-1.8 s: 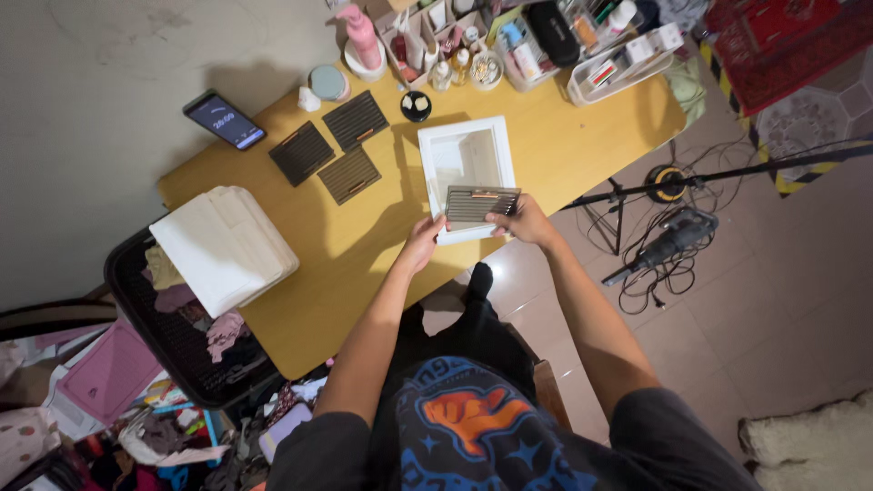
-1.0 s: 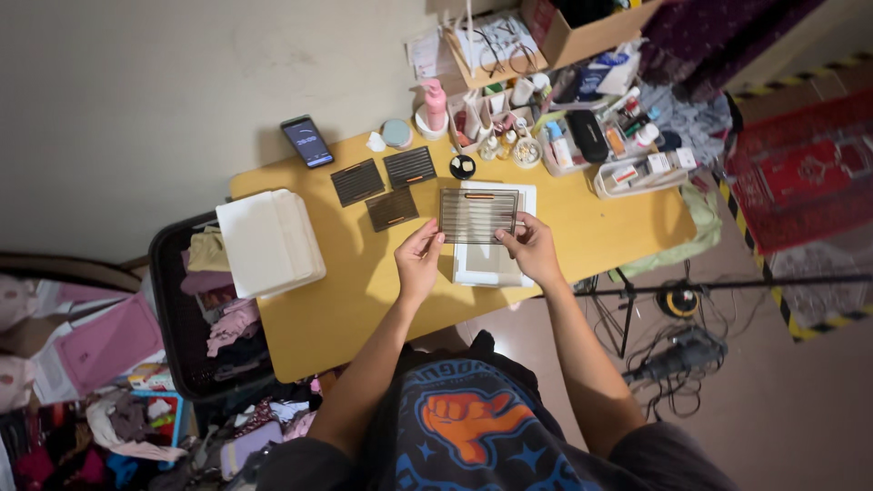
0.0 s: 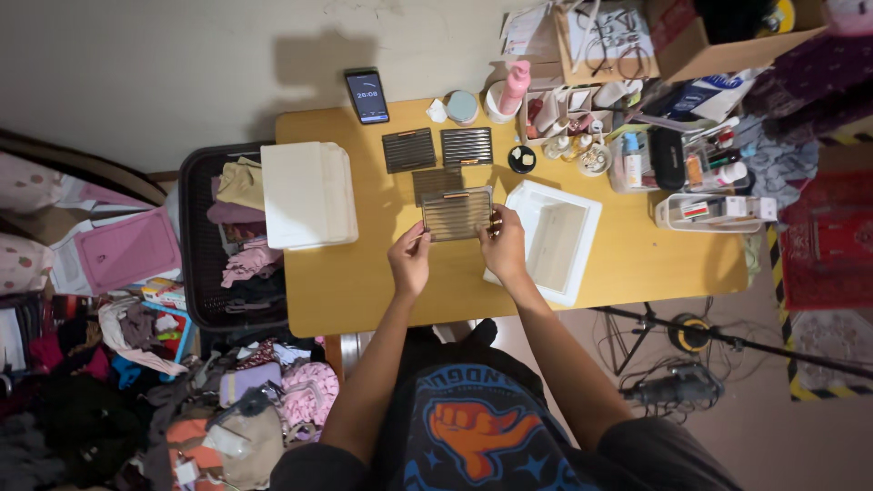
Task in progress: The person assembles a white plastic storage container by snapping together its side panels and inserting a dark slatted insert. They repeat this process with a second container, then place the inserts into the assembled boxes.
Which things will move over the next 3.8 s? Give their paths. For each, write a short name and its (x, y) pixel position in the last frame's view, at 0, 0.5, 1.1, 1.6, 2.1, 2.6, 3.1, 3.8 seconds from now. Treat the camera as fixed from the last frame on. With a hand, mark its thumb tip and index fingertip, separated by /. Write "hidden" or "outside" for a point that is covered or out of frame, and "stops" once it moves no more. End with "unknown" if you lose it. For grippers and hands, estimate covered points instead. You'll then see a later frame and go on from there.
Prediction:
dark translucent slatted panel: (457, 214) (441, 176) (440, 163) (439, 163) (445, 173) stops
white folding plastic container: (544, 241) (544, 241) (544, 241) (544, 241) (544, 241) (544, 241) (544, 241) (525, 233)
left hand: (426, 237)/(422, 224) (417, 198)/(413, 190) (419, 182)/(416, 174) (415, 179)/(403, 175) (448, 187)/(442, 181) (479, 210)/(475, 203) (462, 253)/(460, 251) (471, 253)/(484, 242)
right hand: (478, 225)/(490, 205) (462, 185)/(470, 170) (457, 172)/(466, 152) (454, 174)/(477, 153) (479, 185)/(509, 157) (551, 199)/(586, 178) (558, 207)/(583, 179) (551, 202)/(564, 185)

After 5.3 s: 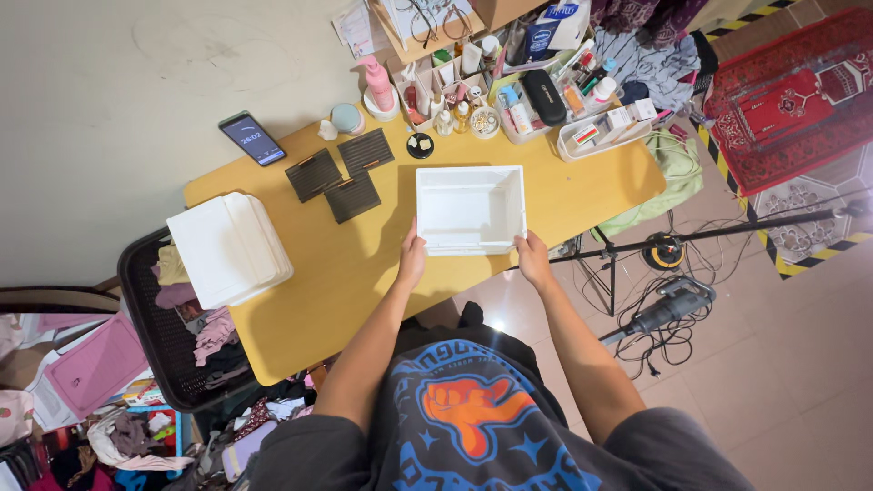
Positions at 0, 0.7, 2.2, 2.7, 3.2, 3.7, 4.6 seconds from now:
right hand: (519, 238)/(514, 235) (502, 233)/(506, 231) (426, 244)/(429, 244) (427, 249)/(426, 241) (426, 249)/(436, 248) (427, 248)/(433, 247) (451, 242)/(447, 228)

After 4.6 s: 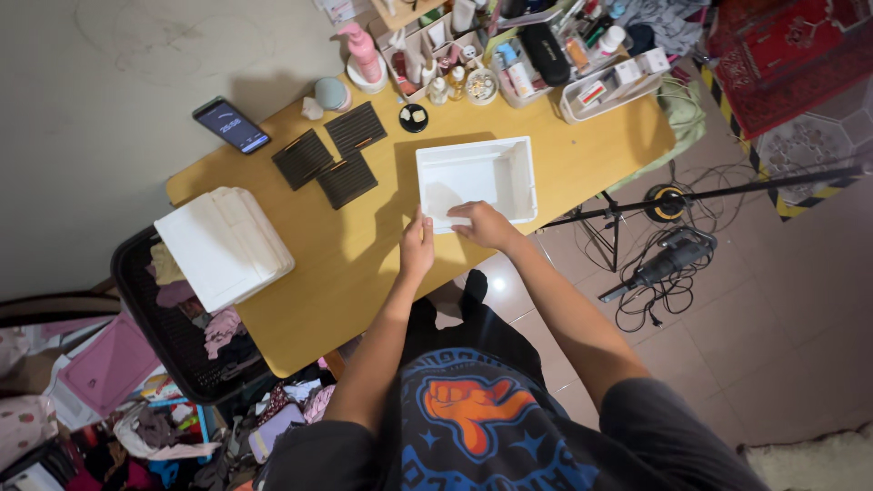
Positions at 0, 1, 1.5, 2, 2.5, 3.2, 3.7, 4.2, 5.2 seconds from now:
left hand: (428, 219)/(421, 205) (531, 227)/(531, 222) (528, 226)/(531, 225) (529, 227)/(528, 226) (520, 221)/(524, 224) (417, 217)/(402, 204) (424, 232)/(418, 220) (424, 233)/(418, 219) (460, 222)/(446, 202)
right hand: (454, 230)/(449, 215) (534, 202)/(538, 211) (534, 205)/(540, 209) (529, 204)/(537, 210) (529, 204)/(533, 214) (484, 236)/(487, 230) (439, 258)/(435, 240) (434, 249)/(434, 247) (479, 235)/(476, 215)

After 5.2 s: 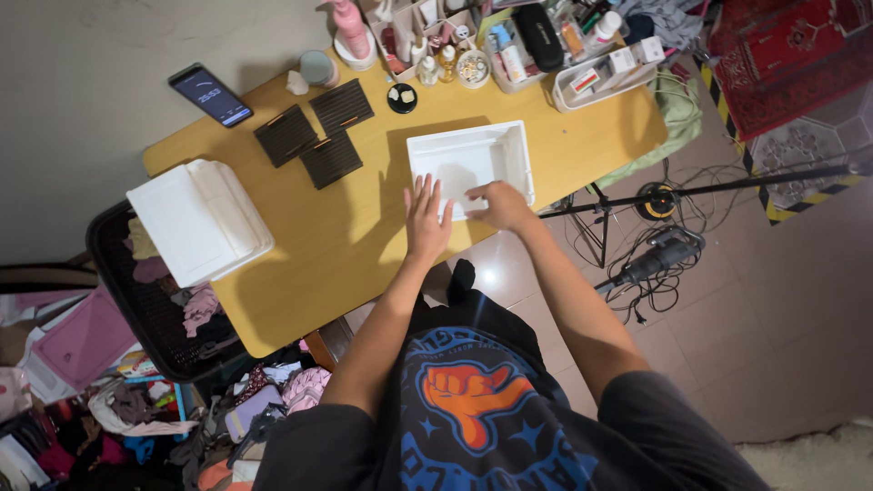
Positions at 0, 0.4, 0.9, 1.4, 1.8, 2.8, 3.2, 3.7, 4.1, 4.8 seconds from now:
white folding plastic container: (471, 169) (473, 165) (470, 163) (470, 168) (463, 176) (468, 173) (472, 165) (466, 168) (464, 175) (456, 193)
left hand: (451, 202)/(437, 181) (518, 214)/(516, 193) (523, 206)/(517, 205) (517, 203)/(513, 200) (460, 202)/(467, 190) (449, 188)/(453, 162) (432, 163)/(435, 144) (410, 161)/(395, 139) (409, 165)/(397, 143) (406, 207)/(388, 190)
right hand: (470, 217)/(468, 196) (536, 178)/(542, 172) (533, 182)/(537, 186) (529, 179)/(539, 170) (485, 210)/(481, 207) (476, 156)/(469, 156) (472, 153)/(474, 148) (478, 166)/(485, 148) (523, 176)/(527, 154) (513, 171)/(506, 152)

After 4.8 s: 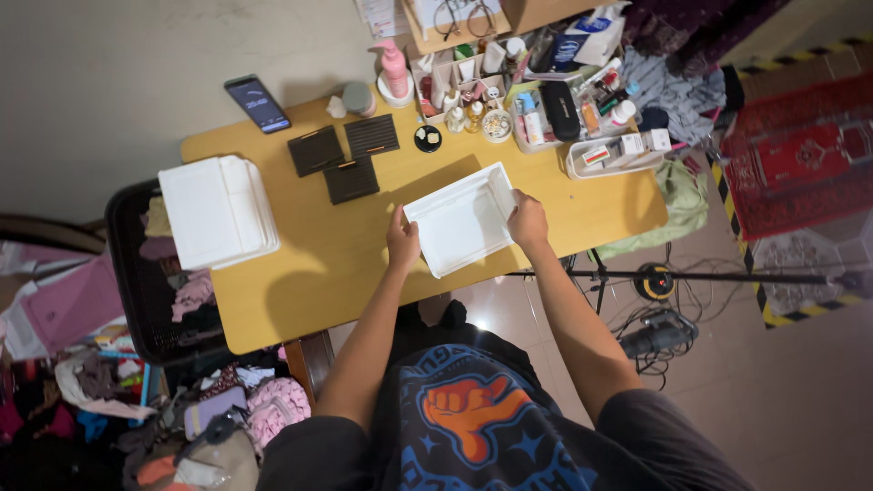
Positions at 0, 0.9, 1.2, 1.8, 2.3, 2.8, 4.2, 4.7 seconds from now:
white folding plastic container: (462, 220) (477, 215) (475, 210) (456, 189) stops
left hand: (414, 223)/(401, 205) (423, 211)/(420, 200) (419, 210)/(419, 204) (429, 227)/(426, 221) (424, 225)/(426, 227) (422, 228)/(425, 221) (425, 228)/(420, 217) (435, 221)/(443, 214)
right hand: (518, 210)/(514, 193) (434, 268)/(442, 250) (447, 262)/(445, 257) (479, 247)/(476, 243) (425, 247)/(427, 244) (422, 249)/(421, 244) (452, 236)/(451, 229) (472, 223)/(473, 212)

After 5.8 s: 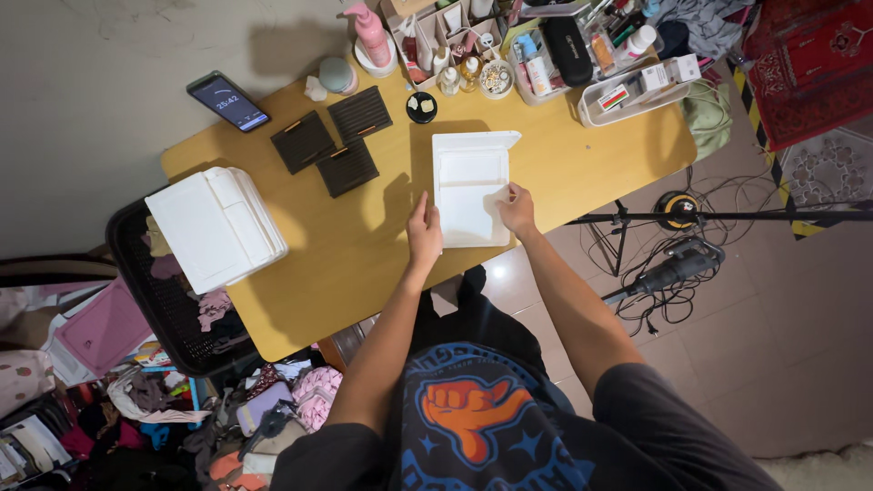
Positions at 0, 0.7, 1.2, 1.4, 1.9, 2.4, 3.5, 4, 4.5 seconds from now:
white folding plastic container: (473, 190) (476, 184) (475, 185) (477, 186) (478, 201) (480, 216) (482, 225) (478, 223) (475, 227)
left hand: (435, 210)/(426, 195) (440, 198)/(438, 186) (451, 197)/(436, 174) (446, 207)/(439, 177) (438, 206)/(447, 178) (470, 191)/(469, 171) (484, 167)/(479, 171) (474, 185)/(473, 163) (470, 208)/(471, 187)
right hand: (497, 202)/(507, 183) (490, 209)/(502, 188) (513, 165)/(531, 139) (517, 146)/(525, 116) (542, 178)/(535, 173) (516, 186)/(521, 175) (490, 183)/(492, 183) (498, 194)/(502, 187) (491, 222)/(489, 210)

